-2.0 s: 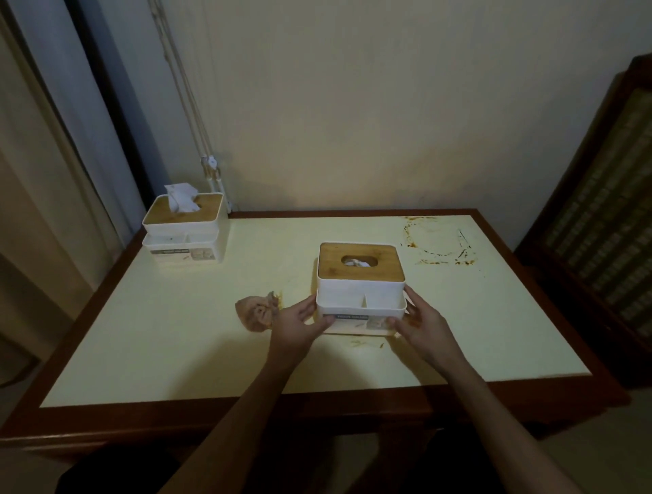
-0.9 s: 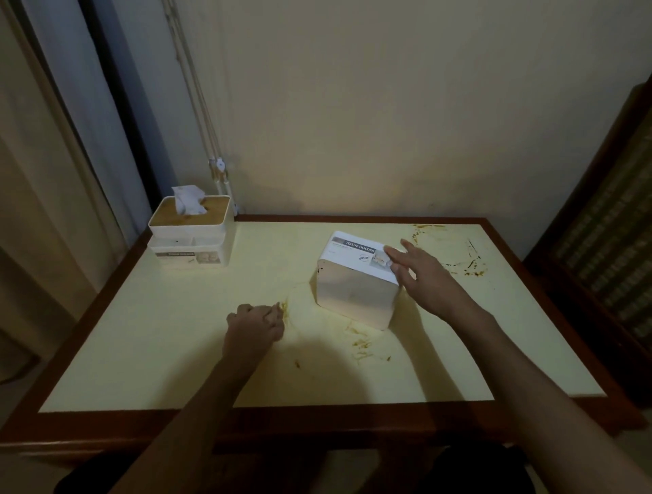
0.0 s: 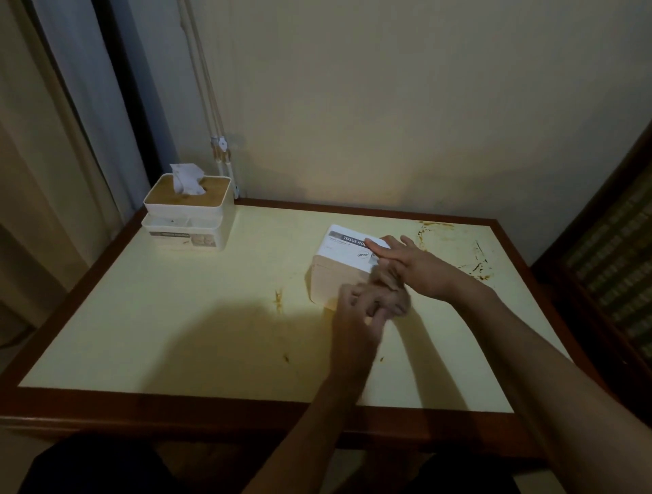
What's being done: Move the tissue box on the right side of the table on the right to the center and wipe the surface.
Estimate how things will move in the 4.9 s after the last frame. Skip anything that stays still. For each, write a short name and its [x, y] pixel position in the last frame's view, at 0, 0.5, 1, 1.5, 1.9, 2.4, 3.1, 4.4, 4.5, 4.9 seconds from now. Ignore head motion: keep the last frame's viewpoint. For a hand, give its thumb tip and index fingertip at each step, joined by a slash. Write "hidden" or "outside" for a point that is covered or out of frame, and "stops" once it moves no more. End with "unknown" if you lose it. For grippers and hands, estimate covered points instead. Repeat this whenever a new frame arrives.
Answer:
white tissue box with wooden lid: [351, 266] [360, 270] [358, 272] [355, 274] [354, 268] [350, 270] [357, 274] [340, 284] stops
crumpled brown cloth: [389, 288] [335, 277] [310, 266] [314, 295] [375, 315] [400, 304] [260, 294] stops
left hand: [383, 305]/[383, 298] [348, 291]/[345, 287] [311, 267]/[305, 269] [324, 300]/[312, 293] [380, 319]/[365, 307] [405, 316]/[398, 294] [326, 224]/[320, 250] [299, 317]/[292, 290] [288, 314]/[290, 285] [342, 255]/[347, 250]
right hand: [382, 256]/[366, 237] [381, 256]/[365, 237] [382, 256]/[365, 237] [382, 256]/[365, 238] [382, 256]/[365, 237] [383, 256]/[364, 238] [380, 253]/[394, 252] [372, 296]/[389, 266] [377, 287]/[390, 263] [377, 277]/[381, 256]

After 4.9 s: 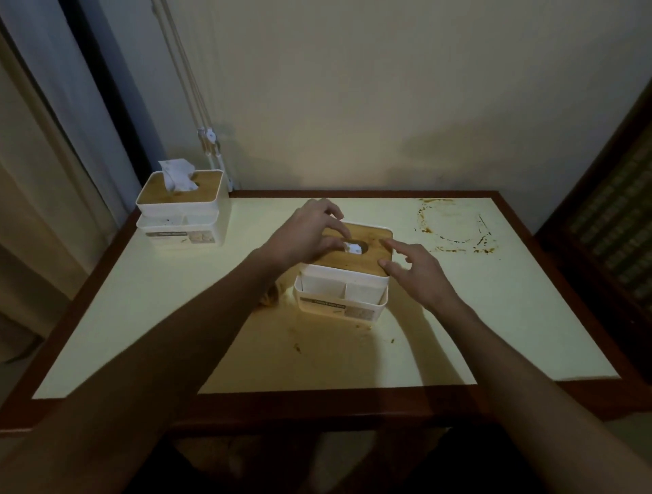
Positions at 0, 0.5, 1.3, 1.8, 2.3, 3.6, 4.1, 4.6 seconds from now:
white tissue box with wooden lid: [344, 273] [344, 273] [344, 273] [344, 273] [329, 260] [310, 251] stops
crumpled brown cloth: [269, 295] [269, 295] [269, 295] [269, 295] hidden [432, 249] [494, 244] [411, 237]
white tissue: [354, 249] [351, 247] [346, 237] [333, 229] stops
left hand: [344, 240]/[349, 234] [345, 246]/[359, 238] [338, 217]/[343, 213] [316, 221]/[313, 209] [286, 273]/[283, 258] [441, 254]/[441, 257] [506, 255]/[504, 249] [423, 248]/[420, 248]
right hand: [382, 259]/[384, 237] [379, 258]/[382, 235] [379, 259]/[382, 236] [386, 256]/[400, 235] [370, 241]/[362, 233] [543, 282]/[551, 266] [556, 286]/[567, 269] [536, 280]/[553, 262]

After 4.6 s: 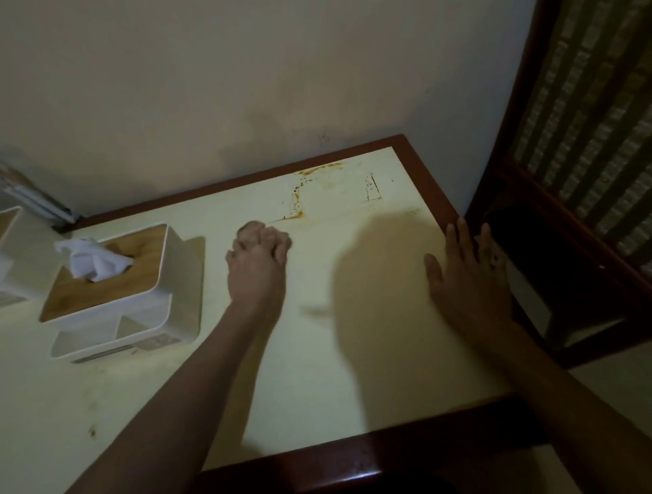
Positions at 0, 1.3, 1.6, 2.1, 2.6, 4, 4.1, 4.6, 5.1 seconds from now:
white tissue box with wooden lid: [122, 293] [122, 293] [122, 293] [122, 293] [122, 293] [122, 293] [122, 293] [143, 271] [325, 168]
crumpled brown cloth: [259, 234] [418, 168] [254, 192] [405, 149] [268, 178] [243, 340] stops
white tissue: [96, 260] [96, 260] [96, 260] [96, 260] [96, 260] [96, 260] [96, 260] [89, 236] [302, 119]
left hand: [280, 244]/[283, 243] [433, 178]/[432, 179] [275, 190]/[257, 186] [424, 153]/[420, 165] [278, 178]/[268, 175] [20, 336]/[12, 298] [36, 338]/[32, 297] [35, 312]/[28, 274] [268, 171]/[262, 150]
right hand: [430, 254]/[455, 221] [440, 249]/[466, 220] [438, 251]/[466, 221] [435, 253]/[464, 224] [437, 251]/[465, 220] [122, 302]/[164, 244] [120, 312]/[168, 247] [97, 278]/[133, 226] [321, 162]/[335, 136]

